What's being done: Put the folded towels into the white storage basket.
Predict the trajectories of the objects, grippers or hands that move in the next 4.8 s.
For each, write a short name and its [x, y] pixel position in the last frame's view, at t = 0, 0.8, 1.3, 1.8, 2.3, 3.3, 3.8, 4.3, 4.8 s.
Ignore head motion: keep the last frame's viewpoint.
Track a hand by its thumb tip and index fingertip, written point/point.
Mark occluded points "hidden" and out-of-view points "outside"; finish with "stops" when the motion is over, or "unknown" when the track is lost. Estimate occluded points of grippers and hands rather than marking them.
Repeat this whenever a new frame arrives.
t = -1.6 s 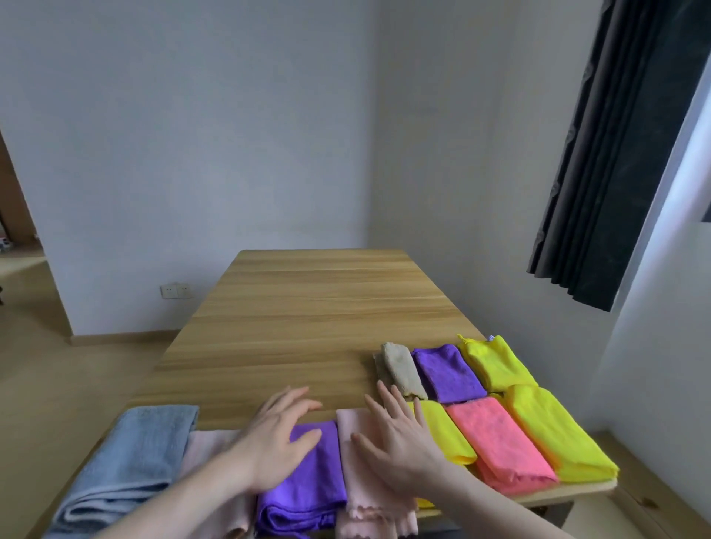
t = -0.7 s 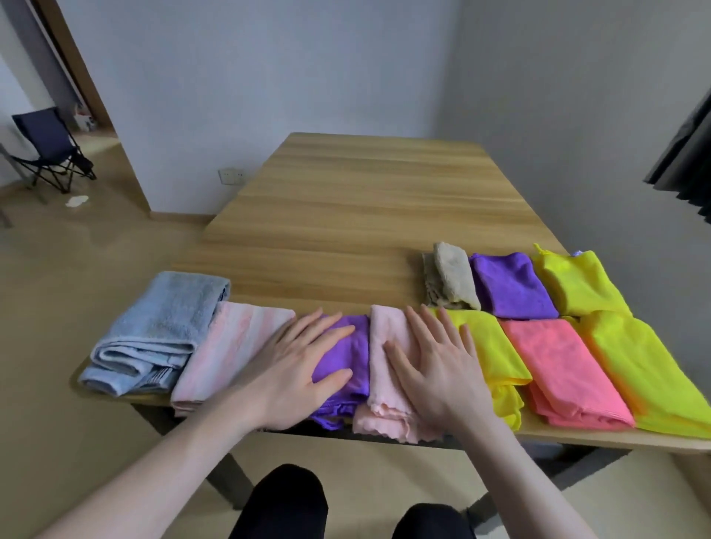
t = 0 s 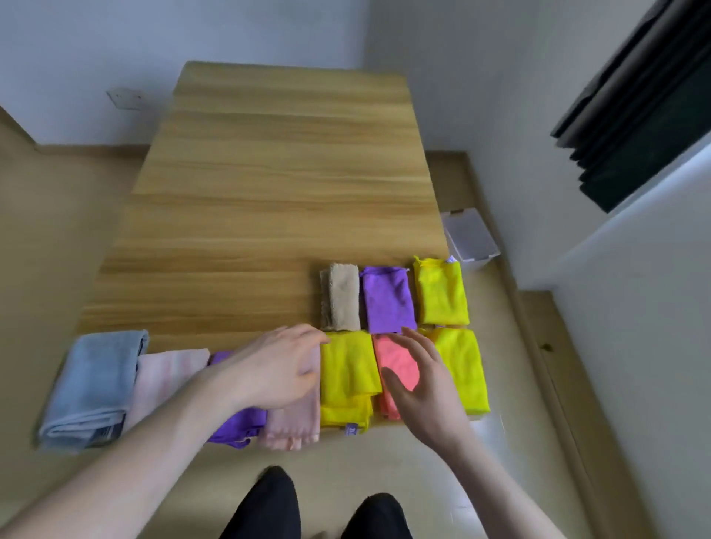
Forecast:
small yellow cloth pouch: [441, 291] [441, 291] [445, 289] [498, 258] [572, 231] [518, 148] [500, 168] [475, 208] [464, 233]
folded yellow towel: [462, 367] [462, 367] [459, 371] [557, 331] [638, 249] [562, 165] [524, 192] [490, 226] [470, 248]
left hand: [313, 366]/[330, 335] [455, 293]/[425, 275] [445, 298]/[424, 292] [519, 259]/[488, 249] [591, 209]/[573, 214] [526, 127]/[520, 128] [504, 155]/[502, 153] [476, 198]/[475, 196] [462, 224]/[464, 221]
right hand: [380, 371]/[383, 337] [479, 350]/[493, 340] [470, 358]/[468, 349] [576, 323]/[566, 314] [662, 235]/[650, 232] [574, 154]/[574, 155] [531, 182]/[532, 191] [495, 220]/[495, 226] [477, 244]/[479, 249]

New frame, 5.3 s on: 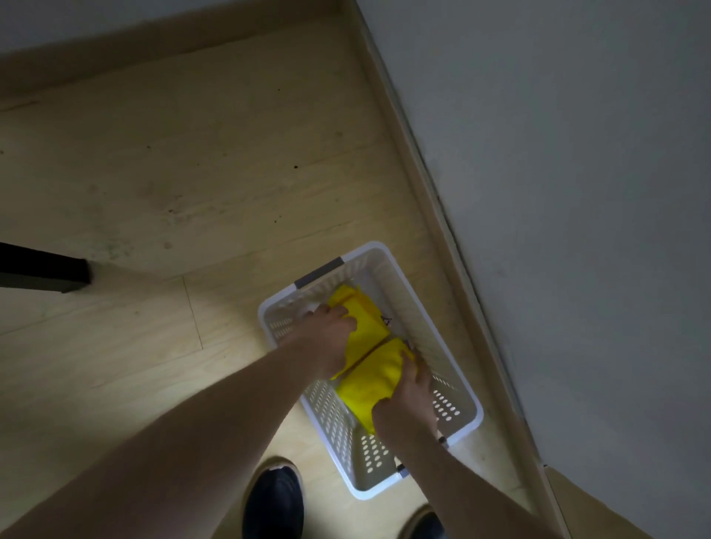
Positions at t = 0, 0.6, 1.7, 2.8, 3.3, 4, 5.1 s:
small yellow cloth pouch: [360, 322] [331, 254] stops
folded yellow towel: [373, 381] [337, 317] stops
white storage basket: [370, 369] [365, 367] [342, 265] stops
left hand: [333, 349]/[352, 320] [303, 387]/[295, 335] outside unknown
right hand: [385, 401]/[405, 352] [428, 432]/[429, 365] outside/[424, 400] unknown

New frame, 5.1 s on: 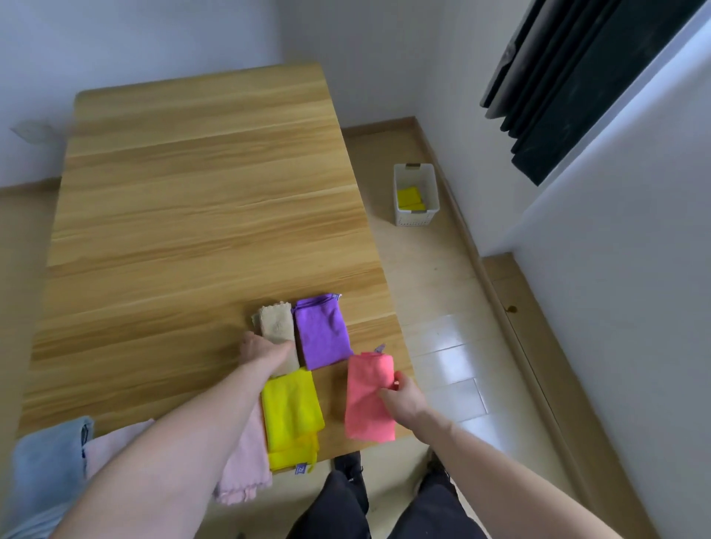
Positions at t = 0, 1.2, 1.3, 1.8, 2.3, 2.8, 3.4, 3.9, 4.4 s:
folded beige towel: [277, 333] [437, 295] [467, 280] [501, 231] [454, 151] [446, 103] [438, 84] [423, 78] [417, 134]
folded coral pink towel: [370, 397] [522, 324] [549, 308] [560, 242] [506, 172] [483, 128] [474, 118] [450, 118] [430, 157]
left hand: [293, 344]/[257, 340] [445, 285]/[437, 284] [471, 274]/[469, 272] [508, 223]/[500, 224] [459, 143]/[449, 151] [448, 95]/[442, 101] [445, 71]/[428, 75] [424, 71]/[420, 78] [414, 129]/[413, 134]
right hand: [387, 395]/[383, 388] [543, 326]/[532, 319] [569, 305]/[558, 301] [582, 234]/[571, 232] [518, 160]/[512, 165] [499, 118]/[493, 117] [490, 108]/[487, 106] [462, 111]/[460, 113] [436, 152]/[434, 157]

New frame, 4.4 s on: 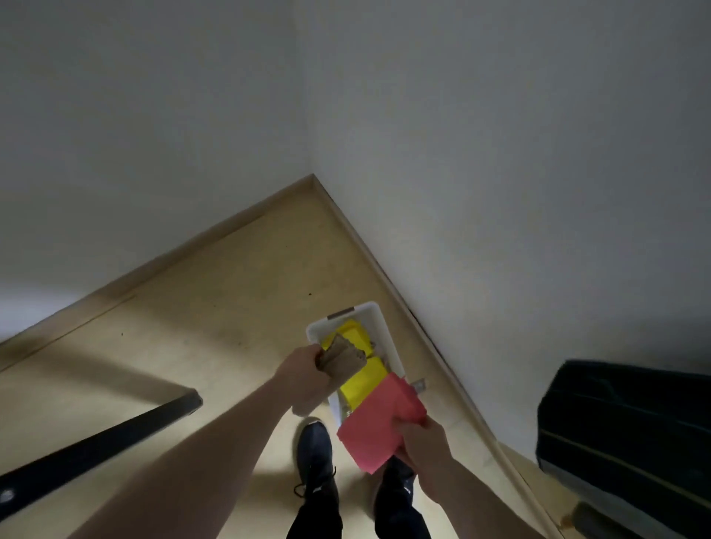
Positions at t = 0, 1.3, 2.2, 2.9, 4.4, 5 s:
folded beige towel: [332, 372] [357, 343] [350, 349] stops
folded coral pink towel: [381, 422] [359, 378] [364, 385] stops
left hand: [323, 379]/[324, 374] [346, 347]/[354, 332] [320, 386]/[333, 364] outside unknown
right hand: [396, 437]/[391, 422] [370, 392]/[385, 367] [375, 415]/[366, 384] outside unknown

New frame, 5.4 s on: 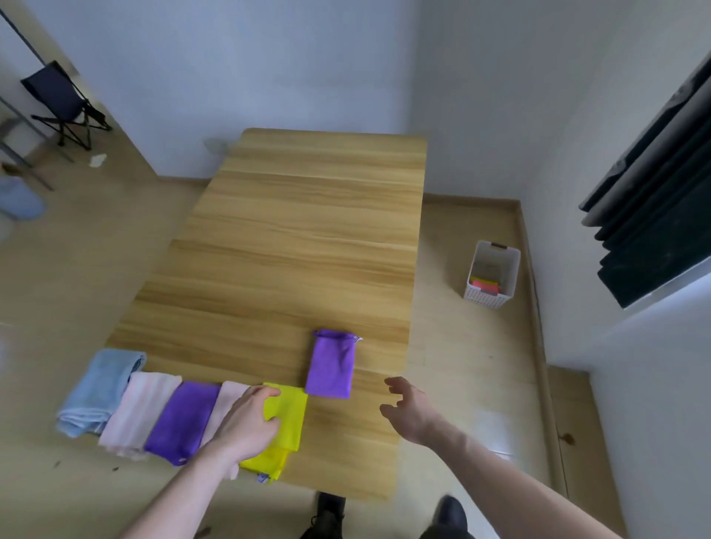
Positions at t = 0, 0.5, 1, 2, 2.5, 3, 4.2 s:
folded yellow towel: [280, 428] [280, 428] [274, 430] [397, 394] [512, 392] [500, 301] [514, 171]
purple cloth pouch: [332, 363] [332, 363] [327, 367] [468, 402] [590, 395] [564, 313] [531, 221]
left hand: [275, 418]/[279, 392] [269, 410]/[272, 375] [273, 407]/[276, 386] [382, 382]/[387, 373] [491, 381]/[496, 361] [492, 293]/[490, 284] [513, 165]/[516, 164]
right hand: [385, 407]/[387, 381] [333, 386]/[358, 369] [329, 372]/[341, 370] [473, 391]/[470, 396] [603, 391]/[599, 393] [576, 307]/[573, 310] [541, 212]/[543, 227]

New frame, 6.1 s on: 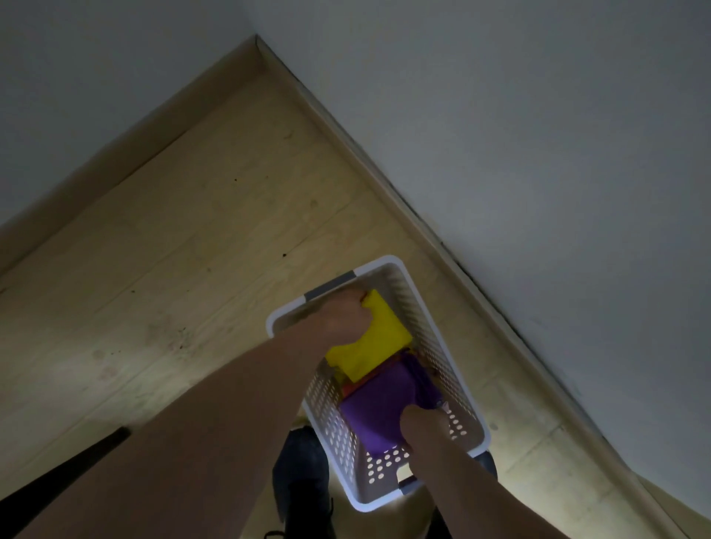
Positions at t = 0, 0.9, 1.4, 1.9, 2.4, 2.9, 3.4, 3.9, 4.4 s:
folded yellow towel: [370, 336] [365, 325] [364, 319] [359, 317] [357, 321] [357, 321] [357, 321] [357, 321] [352, 326]
left hand: [361, 304]/[366, 298] [330, 356]/[341, 324] [359, 370]/[373, 337] [351, 392]/[363, 350] [299, 430]/[329, 367] unknown
right hand: [406, 416]/[409, 418] [389, 443]/[384, 396] [392, 433]/[387, 392] [397, 441]/[385, 395] [417, 501]/[395, 427] unknown

